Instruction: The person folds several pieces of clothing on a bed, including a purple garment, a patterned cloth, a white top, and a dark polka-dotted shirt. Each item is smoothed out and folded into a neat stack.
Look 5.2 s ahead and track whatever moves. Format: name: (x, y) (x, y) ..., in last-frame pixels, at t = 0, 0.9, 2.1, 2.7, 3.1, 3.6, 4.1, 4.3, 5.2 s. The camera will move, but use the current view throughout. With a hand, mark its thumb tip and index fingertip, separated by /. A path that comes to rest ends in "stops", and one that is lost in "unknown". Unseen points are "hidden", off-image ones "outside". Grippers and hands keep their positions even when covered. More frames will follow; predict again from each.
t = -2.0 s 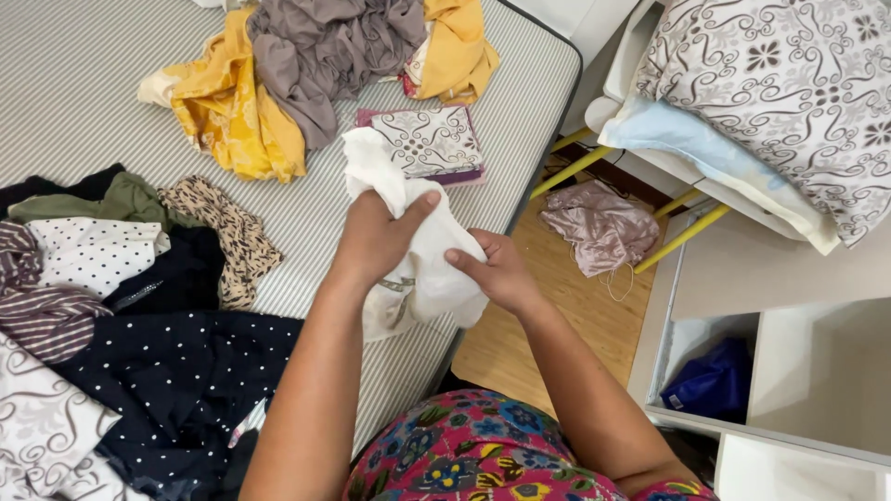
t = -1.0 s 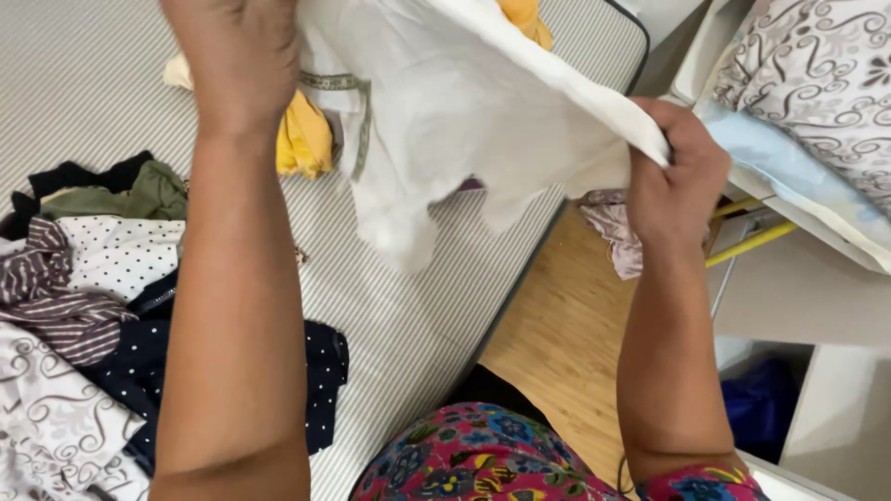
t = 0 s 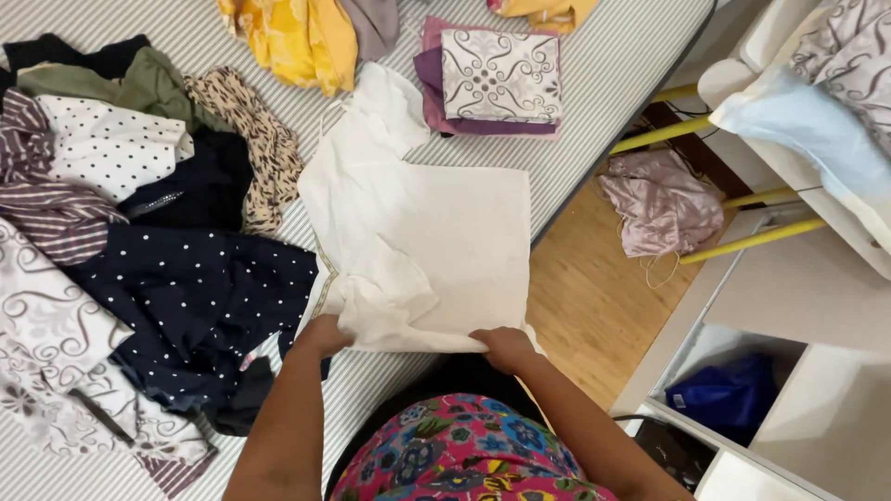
white top with embroidered trim: (418, 244) (418, 238) (428, 223) (413, 221) (412, 219) (408, 214) (410, 223) (414, 221) (415, 238)
left hand: (352, 342)/(344, 331) (390, 291)/(365, 275) (354, 284)/(368, 265) (357, 275)/(334, 258) (326, 304)/(310, 299) (318, 294)/(305, 296) (321, 294)/(299, 303) (323, 298)/(301, 307) (341, 319)/(322, 291)
right hand: (489, 351)/(473, 335) (478, 352)/(465, 332) (509, 335)/(500, 334) (506, 289)/(511, 263) (510, 269)/(515, 262) (514, 255)/(516, 248) (495, 274)/(527, 271) (485, 282)/(485, 298) (457, 299)/(492, 278)

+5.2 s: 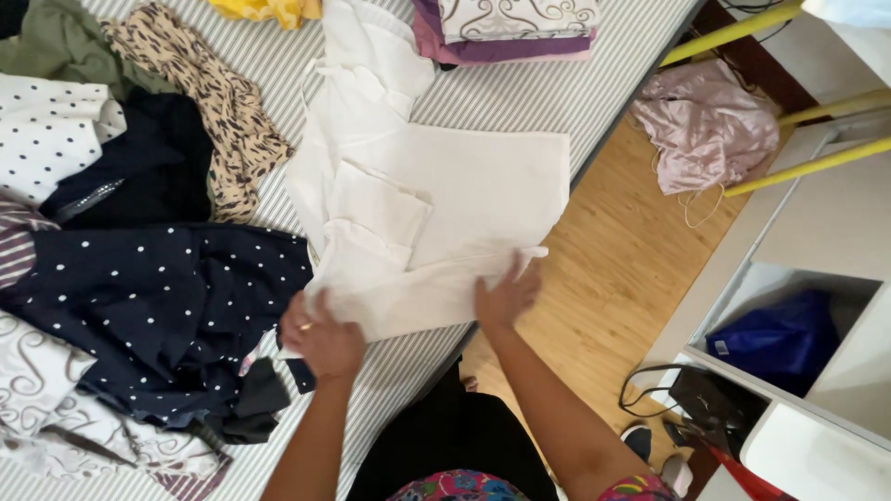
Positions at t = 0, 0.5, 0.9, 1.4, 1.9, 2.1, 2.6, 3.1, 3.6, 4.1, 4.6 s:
white top with embroidered trim: (422, 216) (406, 218) (400, 209) (399, 217) (395, 211) (399, 222) (399, 233) (400, 224) (401, 220) (415, 223) (406, 219)
left hand: (346, 322)/(318, 294) (373, 320)/(338, 281) (378, 313)/(351, 279) (360, 286)/(362, 277) (297, 297)/(345, 292) (317, 298)/(341, 300) (322, 328)/(330, 331) (312, 331)/(316, 336) (387, 330)/(360, 304) (389, 319)/(370, 285) (434, 184)/(443, 155)
right hand: (477, 281)/(516, 254) (442, 297)/(460, 253) (425, 246)/(442, 204) (357, 230)/(359, 177) (415, 267)/(404, 271) (439, 277)/(435, 281) (457, 315)/(451, 317) (471, 320)/(464, 319) (411, 341)/(403, 292) (443, 301)/(442, 269) (467, 187)/(457, 152)

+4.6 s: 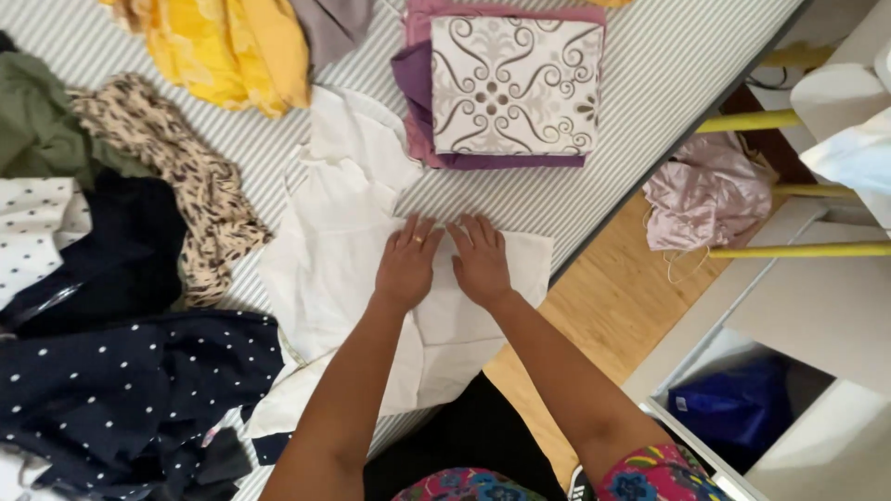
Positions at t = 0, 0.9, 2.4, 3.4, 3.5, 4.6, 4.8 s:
white top with embroidered trim: (390, 292) (397, 337) (406, 366) (410, 385) (418, 377) (397, 369) (397, 366)
left hand: (424, 259)/(437, 231) (316, 330)/(318, 313) (336, 410)/(338, 395) (360, 437)/(363, 421) (370, 437)/(379, 415) (330, 329)/(318, 319) (321, 324)/(311, 309)
right hand: (458, 263)/(452, 227) (506, 314)/(503, 297) (394, 405)/(382, 389) (351, 438)/(356, 393) (374, 411)/(374, 383) (459, 361)/(467, 340) (438, 365)/(470, 330)

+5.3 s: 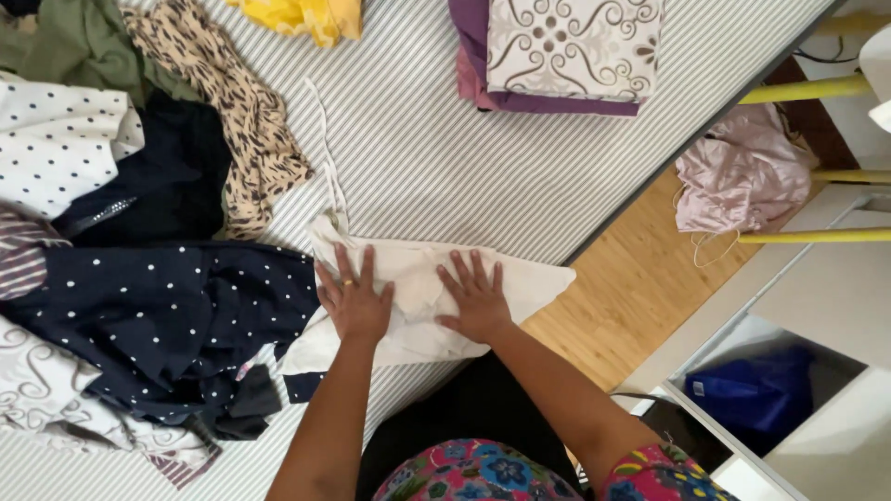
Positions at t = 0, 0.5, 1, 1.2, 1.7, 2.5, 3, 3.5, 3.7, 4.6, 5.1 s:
white top with embroidered trim: (420, 295) (423, 307) (441, 307) (442, 304) (486, 316) (398, 313) (416, 312) (418, 314) (421, 314) (409, 321) (405, 314)
left hand: (392, 288)/(368, 249) (366, 301)/(326, 278) (377, 329)/(333, 320) (381, 331)/(368, 312) (522, 431)/(523, 363) (318, 312)/(349, 302) (372, 312)/(351, 299) (391, 324)/(370, 312) (401, 331)/(395, 312) (367, 324)/(364, 319) (381, 317)/(372, 310)
right hand: (437, 325)/(442, 269) (488, 290)/(515, 254) (411, 317)/(427, 290) (427, 308)/(426, 296) (535, 297)/(494, 292) (359, 342)/(356, 319) (454, 324)/(453, 302) (468, 321)/(482, 288) (470, 323)/(491, 293) (425, 353)/(435, 312) (428, 361)/(428, 310)

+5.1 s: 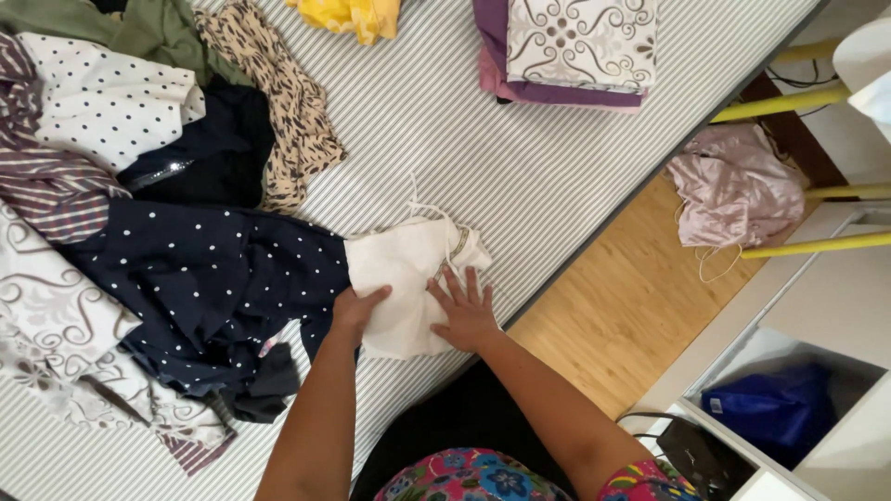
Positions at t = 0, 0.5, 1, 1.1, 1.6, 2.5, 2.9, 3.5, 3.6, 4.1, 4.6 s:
white top with embroidered trim: (408, 285) (408, 286) (466, 286) (507, 297) (577, 361) (612, 78) (575, 58) (600, 35) (602, 31) (583, 38) (582, 36)
left hand: (385, 287)/(375, 284) (395, 291)/(391, 289) (466, 283)/(467, 274) (511, 305)/(510, 289) (551, 390)/(557, 327) (551, 86)/(548, 62) (525, 74)/(491, 56) (562, 96)/(507, 67) (574, 96)/(549, 52) (566, 89)/(563, 46) (522, 156)/(515, 117)
right hand: (431, 329)/(431, 281) (436, 340)/(429, 284) (492, 281)/(489, 259) (521, 283)/(512, 257) (661, 318)/(610, 279) (657, 114)/(687, 55) (619, 101)/(648, 70) (627, 102)/(665, 56) (593, 102)/(617, 55) (564, 103)/(569, 64) (519, 164)/(521, 124)

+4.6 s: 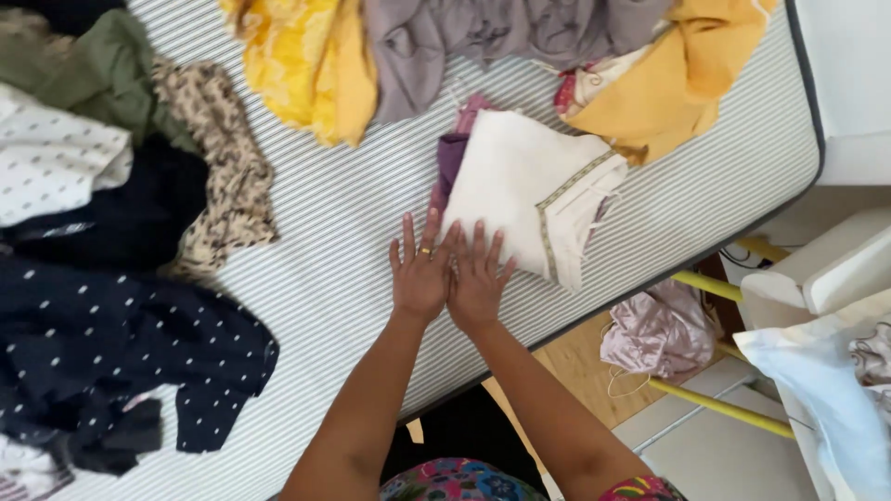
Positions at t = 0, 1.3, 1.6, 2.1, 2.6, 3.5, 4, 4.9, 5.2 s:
navy polka-dot shirt: (125, 348) (55, 301) (14, 335) (244, 341) (256, 349) (282, 486) outside outside outside
left hand: (452, 263)/(456, 226) (230, 364)/(233, 355) (222, 388)/(223, 364) (305, 380)/(315, 352) (313, 358)/(317, 349) outside/(366, 465) outside outside outside
right hand: (450, 267)/(461, 231) (257, 361)/(247, 337) (270, 377)/(257, 370) (456, 367)/(454, 351) (404, 370)/(399, 344) (444, 418)/(440, 400) outside unknown

